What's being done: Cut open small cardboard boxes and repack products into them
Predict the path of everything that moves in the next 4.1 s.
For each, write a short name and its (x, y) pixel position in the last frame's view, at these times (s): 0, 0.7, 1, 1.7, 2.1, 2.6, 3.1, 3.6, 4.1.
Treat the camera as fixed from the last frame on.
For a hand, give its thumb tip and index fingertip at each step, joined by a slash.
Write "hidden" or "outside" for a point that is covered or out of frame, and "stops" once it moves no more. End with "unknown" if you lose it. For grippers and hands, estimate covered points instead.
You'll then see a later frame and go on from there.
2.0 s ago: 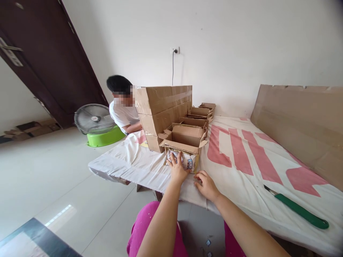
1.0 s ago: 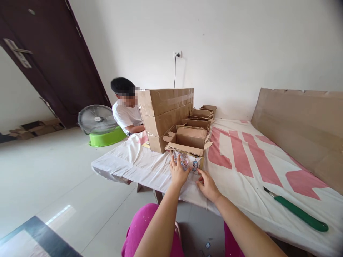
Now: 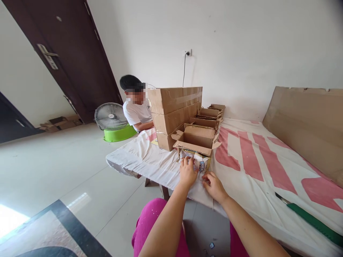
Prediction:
turquoise and white snack packet: (195, 163) (194, 162) (195, 162) (192, 162) (192, 162) (192, 162) (192, 162) (201, 169) (219, 169)
small cardboard box with purple pack inside: hidden hidden (154, 151) (154, 151) (154, 151) (150, 150) (146, 174) (217, 200) (256, 197)
left hand: (196, 167)/(194, 160) (198, 171)/(196, 164) (198, 171)/(196, 164) (179, 158)/(179, 156) (144, 162)/(144, 161) (131, 167)/(131, 167) (115, 171)/(114, 175) (188, 160)/(191, 165) (220, 175)/(219, 170)
right hand: (204, 181)/(201, 179) (204, 182)/(202, 180) (204, 182)/(202, 180) (204, 182)/(202, 181) (175, 173)/(173, 162) (162, 163)/(160, 149) (171, 173)/(165, 165) (262, 201)/(254, 194) (307, 207)/(299, 201)

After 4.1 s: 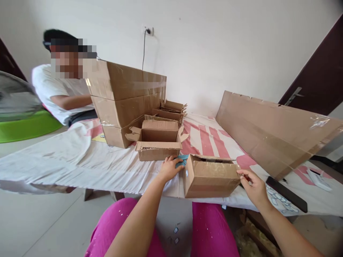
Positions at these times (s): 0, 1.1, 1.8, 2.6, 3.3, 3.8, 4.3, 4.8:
turquoise and white snack packet: (183, 161) (149, 163) (153, 166) stops
green-handled knife: (239, 184) (239, 184) (224, 173) (208, 162) (217, 164) (243, 168) (250, 173) (249, 162)
left hand: (184, 166)/(183, 161) (174, 164)/(171, 162) (202, 181)/(205, 173) (198, 180)/(205, 170) (198, 179)/(203, 171) (198, 179)/(203, 170) (200, 176)/(198, 162) (196, 173)/(201, 167)
right hand: (240, 175)/(236, 172) (205, 178)/(201, 164) (232, 178)/(230, 174) (208, 160)/(200, 158) (216, 164)/(214, 164) (241, 168)/(237, 169) (245, 173)/(239, 172) (250, 162)/(243, 161)

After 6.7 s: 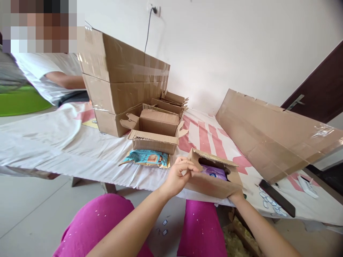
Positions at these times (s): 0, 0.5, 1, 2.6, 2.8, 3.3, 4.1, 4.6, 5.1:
strip of clear tape: hidden hidden hidden (212, 158) (227, 176) (226, 212) hidden hidden hidden
left hand: (191, 170)/(198, 172) (183, 167)/(186, 159) (184, 170)/(187, 161) (177, 156)/(177, 156) (198, 178)/(198, 180) (222, 209)/(223, 212) (195, 168)/(194, 160) (194, 175)/(199, 175) (198, 164)/(197, 153)

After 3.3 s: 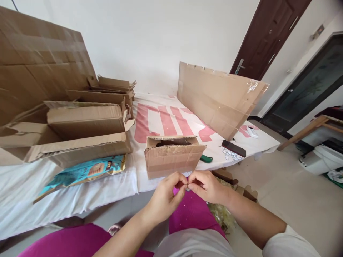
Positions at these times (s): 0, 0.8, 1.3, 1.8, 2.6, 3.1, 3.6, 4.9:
small cardboard box with purple pack inside: (173, 156) (173, 156) (175, 156) (175, 155) (172, 156) (176, 156) (178, 157) (185, 156)
left hand: (184, 184)/(185, 186) (148, 158)/(145, 151) (149, 166)/(154, 164) (151, 153)/(147, 142) (152, 149)/(162, 145) (156, 150)/(165, 145) (159, 150)/(168, 146) (164, 155)/(174, 150)
right hand: (189, 184)/(190, 185) (229, 157)/(232, 158) (226, 152)/(225, 151) (215, 133)/(214, 131) (168, 142)/(166, 147) (177, 149)/(174, 155) (185, 153)/(183, 158) (198, 155)/(196, 154)

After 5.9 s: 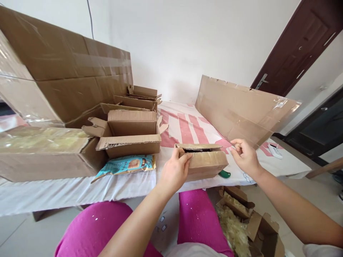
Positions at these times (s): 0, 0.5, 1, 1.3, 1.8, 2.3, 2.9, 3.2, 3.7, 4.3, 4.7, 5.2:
small cardboard box with purple pack inside: (202, 161) (196, 160) (195, 161) (195, 161) (196, 161) (194, 160) (203, 160) (185, 163) (183, 166) stops
left hand: (186, 160)/(191, 155) (186, 159)/(189, 154) (186, 160)/(187, 150) (186, 161)/(188, 148) (189, 163)/(190, 156) (187, 161)/(188, 154) (190, 171)/(201, 163) (202, 176)/(197, 177) (186, 164)/(190, 174) (189, 170)/(188, 177) (189, 170)/(188, 177) (190, 169)/(189, 172)
right hand: (230, 147)/(230, 143) (202, 146)/(197, 142) (197, 150)/(195, 144) (193, 148)/(192, 146) (193, 150)/(194, 153) (192, 148)/(190, 151) (197, 132)/(199, 136) (195, 144)/(195, 151) (192, 166)/(190, 169) (191, 170)/(190, 174) (192, 169)/(192, 175) (193, 165)/(192, 168)

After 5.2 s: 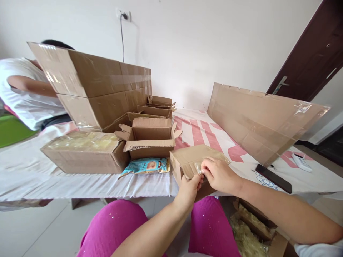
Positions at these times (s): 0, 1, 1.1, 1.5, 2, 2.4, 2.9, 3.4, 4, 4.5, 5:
small cardboard box with purple pack inside: (196, 170) (197, 172) (198, 174) (200, 173) (197, 160) (200, 158) (199, 154) stops
strip of clear tape: (199, 168) (217, 151) (229, 148) (235, 154) (227, 162) (230, 170) (217, 182) (214, 189) (217, 188) (218, 186) (249, 228)
left hand: (202, 173)/(201, 176) (202, 174)/(201, 176) (201, 174)/(200, 177) (196, 164)/(198, 155) (189, 169)/(184, 147) (185, 157)/(180, 147) (215, 192)/(218, 179) (215, 200)/(214, 186) (219, 193)/(212, 193) (217, 190)/(210, 189) (216, 185)/(209, 179)
right hand: (205, 170)/(204, 173) (226, 145)/(225, 146) (235, 143)/(233, 143) (241, 156)/(238, 153) (231, 163)/(229, 162) (228, 164)/(232, 165) (225, 186)/(228, 182) (223, 194)/(218, 178) (224, 194)/(220, 180) (225, 192)/(221, 184) (248, 227)/(251, 229)

